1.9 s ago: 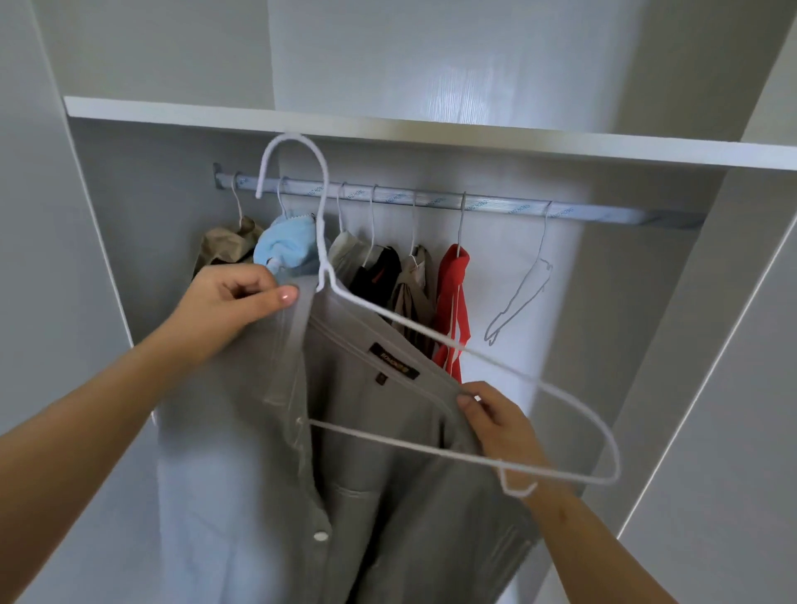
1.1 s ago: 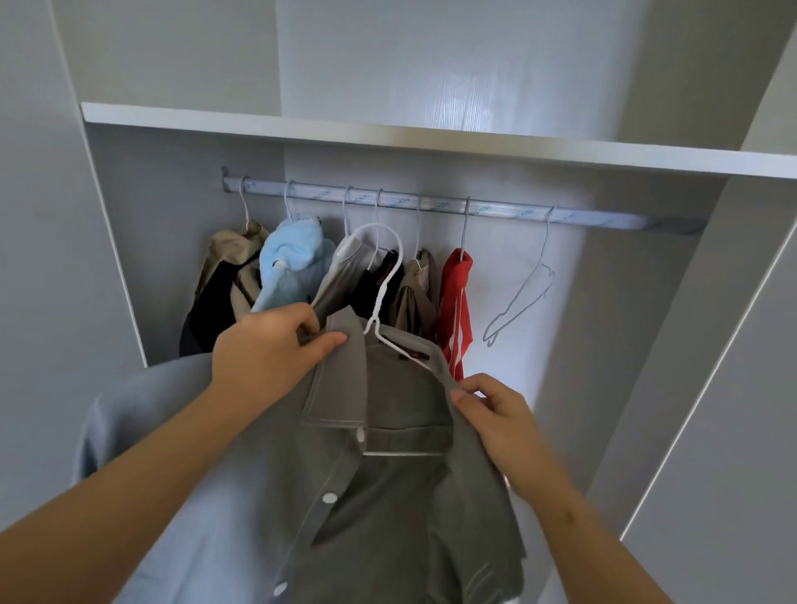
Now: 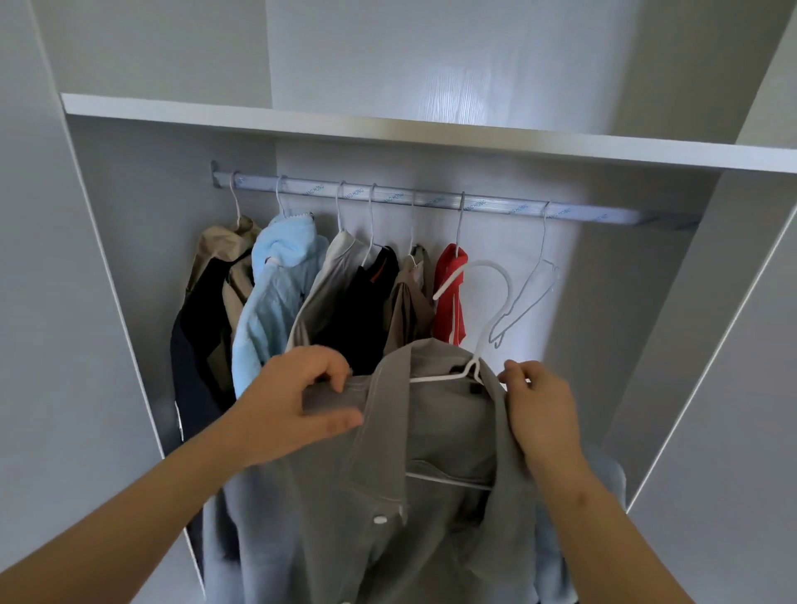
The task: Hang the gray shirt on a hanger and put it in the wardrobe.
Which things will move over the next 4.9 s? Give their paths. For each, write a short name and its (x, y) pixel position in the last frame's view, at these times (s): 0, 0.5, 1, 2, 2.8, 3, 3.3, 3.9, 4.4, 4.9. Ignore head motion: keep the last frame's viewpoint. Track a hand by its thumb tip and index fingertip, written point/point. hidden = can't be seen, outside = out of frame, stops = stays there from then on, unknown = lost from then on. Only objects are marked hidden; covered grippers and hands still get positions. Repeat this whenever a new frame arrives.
gray shirt: (398, 498) (407, 516) (397, 513) (404, 545) (399, 551) (400, 552) (403, 546) (426, 542) (455, 518) (465, 530)
white hanger: (467, 399) (435, 417) (429, 418) (428, 461) (426, 462) (430, 459) (441, 455) (483, 424) (545, 426) (563, 437)
left hand: (362, 411)/(340, 388) (392, 389)/(391, 392) (416, 392)/(407, 404) (427, 414)/(437, 417) (408, 437)/(429, 433) (401, 437)/(418, 415) (402, 435)/(418, 446) (465, 402)/(450, 405) (439, 413)/(441, 390) (471, 402)/(478, 409)
right hand: (512, 359)/(495, 371) (453, 389)/(461, 412) (455, 386)/(463, 419) (442, 409)/(456, 439) (439, 414)/(445, 432) (445, 409)/(451, 428) (460, 412)/(465, 434) (500, 382)/(488, 423) (569, 396)/(555, 429) (569, 425)/(570, 449)

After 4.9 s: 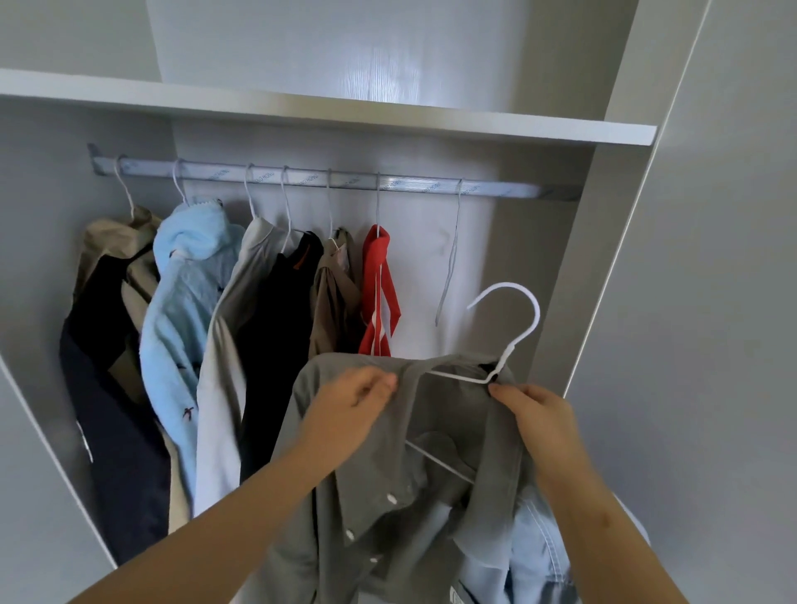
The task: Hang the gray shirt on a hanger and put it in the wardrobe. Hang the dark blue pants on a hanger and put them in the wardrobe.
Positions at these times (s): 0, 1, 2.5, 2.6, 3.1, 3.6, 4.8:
gray shirt: (411, 498) (481, 484) (416, 364) (415, 364) (404, 398) (404, 398) hidden
white hanger: (479, 396) (494, 376) (408, 214) (407, 213) (407, 213) (407, 213) hidden
left hand: (392, 375)/(401, 381) (424, 363)/(435, 369) (375, 273)/(381, 263) (376, 276)/(383, 263) (374, 300)/(379, 285) (392, 445)/(401, 440) unknown
right hand: (483, 384)/(486, 405) (504, 421)/(491, 426) (403, 253)/(403, 244) (407, 260)/(415, 240) (416, 312)/(414, 296) (442, 458)/(436, 442) unknown

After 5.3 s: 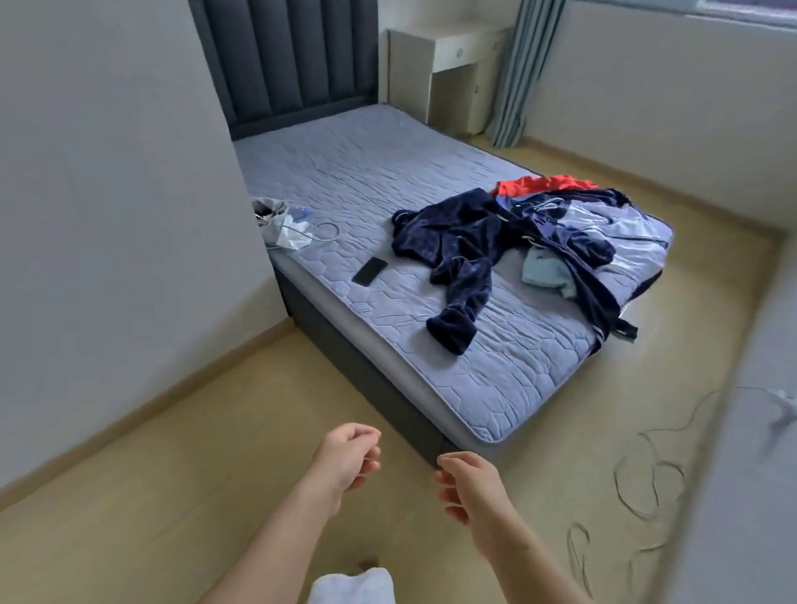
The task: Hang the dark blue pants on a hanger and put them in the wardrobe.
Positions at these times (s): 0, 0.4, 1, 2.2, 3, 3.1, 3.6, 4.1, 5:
dark blue velvet garment: (455, 249) (455, 249) (455, 249) (467, 266) (474, 265) (474, 268) (472, 286) (468, 301) (461, 275)
left hand: (373, 435)/(382, 437) (459, 316)/(466, 317) (472, 257)/(478, 257) (478, 327)/(475, 318) (488, 289)/(486, 299) (495, 296)/(488, 301) (490, 304)/(499, 309) (469, 313)/(466, 312) (511, 144)/(505, 134)
right hand: (440, 466)/(434, 465) (498, 355)/(494, 352) (519, 273)/(516, 269) (515, 321)/(514, 322) (514, 328)/(505, 318) (518, 335)/(512, 321) (503, 298)/(496, 304) (515, 328)/(513, 330) (513, 148)/(488, 167)

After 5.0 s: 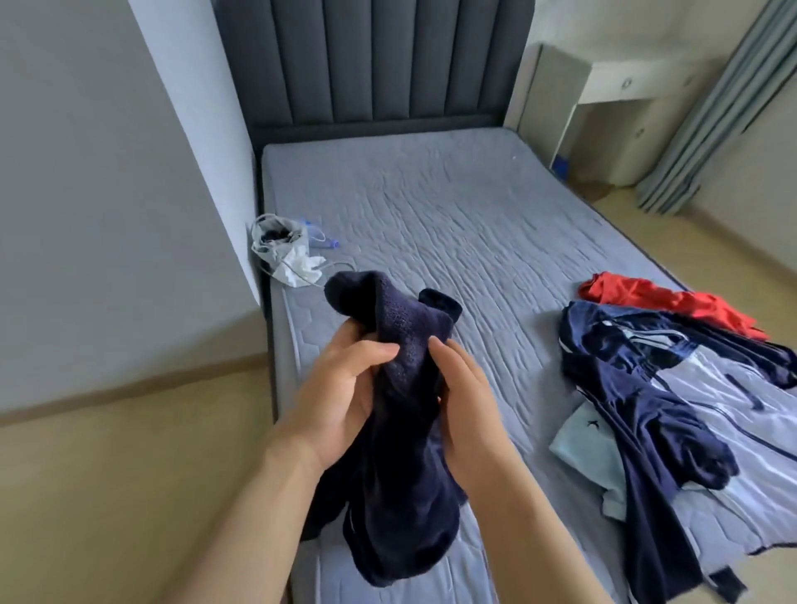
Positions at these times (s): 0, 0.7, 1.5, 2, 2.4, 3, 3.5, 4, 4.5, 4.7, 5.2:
dark blue velvet garment: (401, 430) (404, 474) (398, 478) (95, 540) outside hidden hidden hidden hidden hidden hidden
left hand: (397, 350)/(413, 311) (384, 381)/(380, 377) (372, 368)/(382, 362) (14, 465)/(10, 465) outside unknown
right hand: (419, 346)/(412, 334) (421, 415)/(419, 414) (422, 380)/(396, 348) outside outside outside unknown

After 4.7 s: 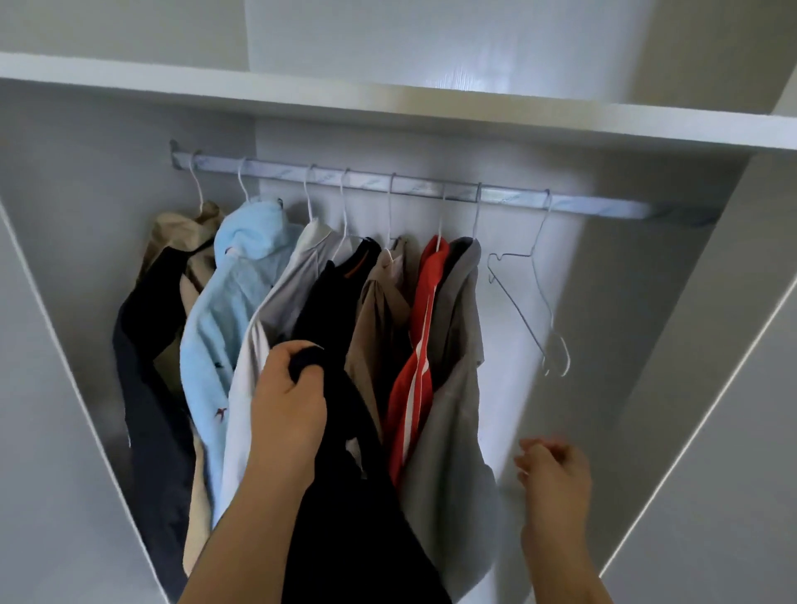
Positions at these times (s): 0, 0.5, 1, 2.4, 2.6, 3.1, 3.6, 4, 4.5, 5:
dark blue velvet garment: (349, 511) (409, 407) (407, 392) (258, 590) (241, 587) outside outside outside outside outside
white notched hanger: (530, 303) (529, 290) (520, 286) (495, 508) (484, 488) (426, 531) (436, 557) (436, 559) (435, 565) (431, 557)
left hand: (308, 363)/(321, 341) (369, 306)/(381, 291) (371, 299)/(382, 284) (256, 411)/(270, 395) (236, 407)/(252, 390) (190, 436)/(194, 428) (208, 437)/(183, 439) (210, 429)/(187, 422) (203, 428)/(202, 407) (210, 425)/(218, 401)
right hand: (526, 453)/(526, 441) (544, 331)/(571, 314) (531, 315)/(529, 312) (484, 480)/(485, 520) (520, 466)/(477, 508) (441, 480)/(461, 549) (437, 497)/(470, 570) (443, 489)/(474, 572) (444, 498)/(469, 582) (435, 487)/(454, 561)

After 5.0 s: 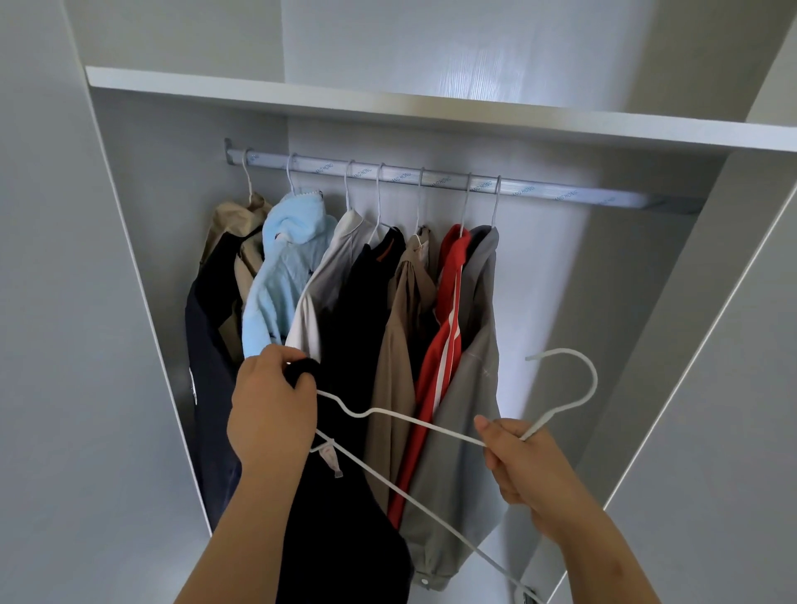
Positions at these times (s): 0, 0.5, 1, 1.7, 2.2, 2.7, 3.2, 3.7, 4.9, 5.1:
dark blue velvet garment: (330, 523) (359, 518) (377, 502) (361, 501) (328, 493) (310, 494) (305, 516) (341, 519) (392, 500) (380, 500)
white notched hanger: (471, 476) (440, 463) (465, 441) (445, 387) (397, 354) (359, 370) (338, 397) (381, 404) (421, 381) (391, 372)
left hand: (296, 369)/(300, 352) (382, 393)/(393, 373) (432, 402)/(429, 394) (405, 365)/(390, 371) (346, 339)/(332, 350) (303, 345)/(265, 361) (291, 370)/(249, 384) (337, 382)/(302, 393) (374, 334)/(353, 373) (374, 343)/(332, 361)
right hand: (475, 417)/(496, 464) (439, 406)/(455, 459) (458, 383)/(461, 435) (455, 400)/(447, 402) (389, 506)/(383, 499) (455, 479)/(456, 472) (457, 445)/(463, 438) (404, 434)/(414, 420) (455, 394)/(469, 383) (473, 400)/(472, 382)

